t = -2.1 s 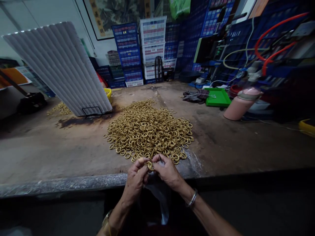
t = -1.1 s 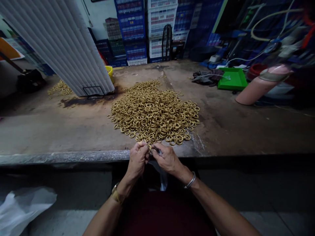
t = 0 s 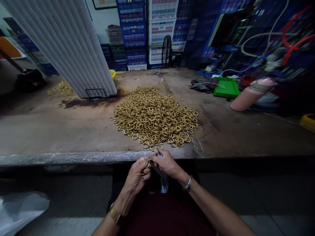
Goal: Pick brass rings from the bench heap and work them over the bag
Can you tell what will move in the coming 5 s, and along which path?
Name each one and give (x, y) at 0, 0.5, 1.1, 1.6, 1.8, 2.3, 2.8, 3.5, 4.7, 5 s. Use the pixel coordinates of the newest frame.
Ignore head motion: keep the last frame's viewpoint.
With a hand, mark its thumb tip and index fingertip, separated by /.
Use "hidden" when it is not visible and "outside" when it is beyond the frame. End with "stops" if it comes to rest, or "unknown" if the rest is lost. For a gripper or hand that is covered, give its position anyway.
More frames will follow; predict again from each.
small dark trimming tool: (159, 153) (157, 143) (164, 141) (163, 145) (163, 145) (158, 153) (157, 151) (165, 147) (168, 144) (170, 143)
brass ring: hidden hidden (156, 148) (155, 147) (155, 147) (153, 150) (153, 150) (150, 154) hidden hidden
left hand: (149, 161)/(149, 160) (152, 175)/(150, 171) (154, 146)/(152, 142) (157, 148)/(158, 151) (156, 148)/(158, 153) (153, 149)/(154, 154) (154, 151)/(155, 156) (148, 154)/(149, 159) (160, 149)/(160, 151) (158, 148)/(157, 152)
right hand: (152, 156)/(154, 160) (158, 147)/(154, 140) (159, 140)/(159, 141) (156, 143)/(158, 146) (156, 144)/(157, 148) (158, 155)/(155, 156) (159, 155)/(156, 155) (163, 148)/(163, 147) (160, 147)/(164, 150) (160, 146)/(158, 145)

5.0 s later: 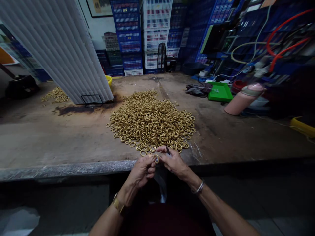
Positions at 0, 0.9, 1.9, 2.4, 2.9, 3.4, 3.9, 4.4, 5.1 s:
small dark trimming tool: (168, 151) (165, 156) (157, 165) (156, 168) (156, 167) (155, 169) (155, 169) (156, 164) (162, 159)
brass ring: (156, 159) (154, 159) (153, 162) (152, 163) stops
left hand: (156, 157)/(155, 160) (155, 161)/(157, 167) (154, 165)/(154, 171) (154, 166)/(156, 171) (152, 167)/(153, 174) (153, 167)/(155, 171) (153, 167)/(155, 171) (153, 170)/(156, 174) (152, 167)/(155, 172)
right hand: (158, 154)/(156, 153) (156, 156)/(157, 160) (161, 168)/(156, 168) (160, 170)/(155, 170) (159, 169)/(155, 170) (160, 171)/(155, 171) (160, 172)/(156, 171) (161, 166)/(158, 164) (153, 161)/(155, 166)

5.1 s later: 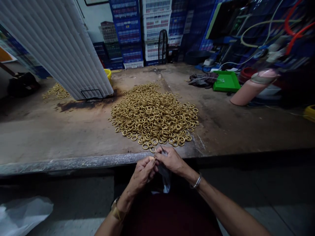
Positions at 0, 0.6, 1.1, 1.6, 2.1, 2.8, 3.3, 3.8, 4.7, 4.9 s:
small dark trimming tool: (164, 152) (163, 147) (154, 146) (165, 141) (165, 142) (161, 151) (161, 145) (157, 141) (163, 146) (162, 148)
brass ring: (155, 158) (150, 159) (140, 172) hidden hidden hidden hidden hidden hidden hidden
brass ring: hidden hidden hidden (157, 145) (156, 148) (155, 150) (152, 156) (145, 161) hidden hidden
left hand: (155, 160)/(158, 165) (149, 159)/(153, 165) (141, 156)/(144, 158) (152, 146)/(152, 143) (155, 148)/(156, 149) (155, 149)/(155, 155) (152, 156)/(154, 161) (145, 150)/(149, 154) (153, 151)/(155, 156) (153, 152)/(155, 158)
right hand: (155, 154)/(157, 159) (160, 148)/(159, 150) (155, 149)/(154, 147) (161, 143)/(161, 145) (157, 142)/(159, 148) (159, 151)/(158, 154) (161, 148)/(159, 145) (161, 143)/(159, 141) (155, 147)/(156, 152) (155, 147)/(156, 152)

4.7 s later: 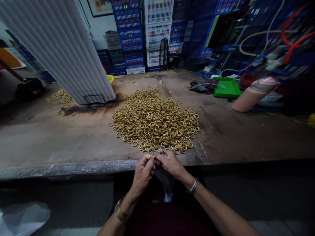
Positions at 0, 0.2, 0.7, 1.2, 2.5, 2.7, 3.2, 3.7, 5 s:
small dark trimming tool: (163, 153) (163, 154) (156, 162) (158, 146) (165, 144) (165, 145) (166, 137) (164, 140) (162, 147)
brass ring: (154, 158) (154, 159) (152, 158) (147, 164) hidden hidden hidden hidden hidden
brass ring: hidden hidden hidden hidden (157, 147) (157, 146) (157, 146) (156, 147) (138, 155)
left hand: (154, 157)/(155, 163) (153, 158)/(156, 165) (153, 159)/(153, 165) (147, 161)/(148, 167) (157, 146)/(158, 150) (157, 145)/(155, 151) (156, 145)/(157, 149) (155, 147)/(156, 152) (137, 148)/(139, 154)
right hand: (155, 153)/(157, 159) (156, 154)/(156, 159) (159, 164)/(155, 164) (158, 149)/(158, 146) (158, 143)/(159, 148) (158, 144)/(157, 145) (157, 140)/(158, 143) (156, 142)/(156, 146) (161, 149)/(161, 148)

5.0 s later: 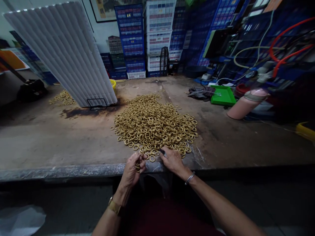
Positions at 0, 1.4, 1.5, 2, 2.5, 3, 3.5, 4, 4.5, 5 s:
small dark trimming tool: (162, 151) (161, 152) (163, 150) (164, 152) (164, 150) (158, 159) (163, 152) (156, 148) (163, 152) (161, 153)
brass ring: hidden hidden (158, 154) (156, 156) (155, 156) (154, 156) (146, 163) (143, 168) hidden hidden
left hand: (140, 152)/(141, 157) (155, 156)/(154, 159) (155, 155)/(155, 156) (155, 157)/(157, 157) (155, 156)/(155, 160) (155, 156)/(154, 161) (146, 159)/(148, 165) (144, 158)/(146, 162) (154, 155)/(155, 153) (155, 157)/(157, 159)
right hand: (161, 153)/(161, 152) (161, 154)/(161, 152) (160, 152)/(160, 152) (156, 152)/(159, 155) (157, 150)/(157, 154) (160, 161)/(157, 162) (162, 153)/(162, 153) (158, 152)/(159, 149) (157, 150)/(157, 152) (154, 152)/(156, 156)

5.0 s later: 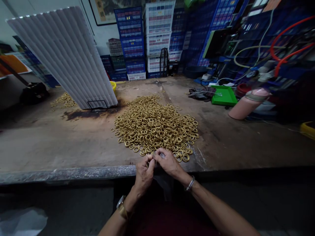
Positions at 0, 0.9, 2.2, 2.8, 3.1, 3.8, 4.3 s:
small dark trimming tool: (161, 155) (157, 162) (164, 162) (167, 161) (166, 164) (159, 170) (155, 160)
brass ring: hidden hidden (156, 166) (157, 166) (158, 168) (156, 166) (152, 173)
left hand: (156, 159)/(157, 162) (154, 159)/(153, 165) (154, 168)/(153, 164) (156, 170)/(158, 168) (159, 169)/(159, 171) (156, 168)/(157, 174) (151, 175)/(153, 180)
right hand: (154, 154)/(156, 158) (159, 163)/(156, 164) (157, 163)/(159, 164) (158, 165)/(160, 165) (159, 163)/(161, 167) (160, 173)/(156, 173) (157, 163)/(154, 160)

